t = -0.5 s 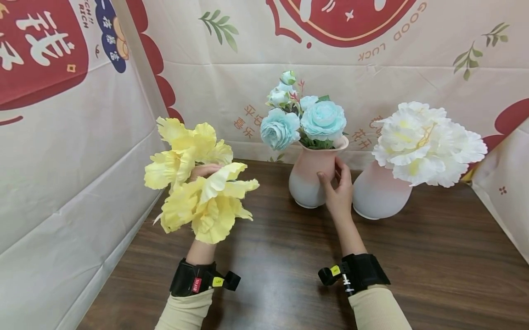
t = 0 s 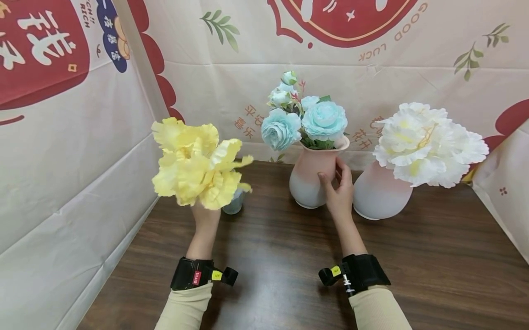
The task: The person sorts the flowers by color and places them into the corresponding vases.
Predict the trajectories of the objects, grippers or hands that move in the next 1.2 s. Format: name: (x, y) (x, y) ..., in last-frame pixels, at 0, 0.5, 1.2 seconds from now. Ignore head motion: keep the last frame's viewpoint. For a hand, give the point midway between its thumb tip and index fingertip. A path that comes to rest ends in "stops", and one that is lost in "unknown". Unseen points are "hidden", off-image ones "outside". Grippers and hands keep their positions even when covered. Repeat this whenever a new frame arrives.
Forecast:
yellow flower with long stem: (220, 204) (226, 205) (236, 198)

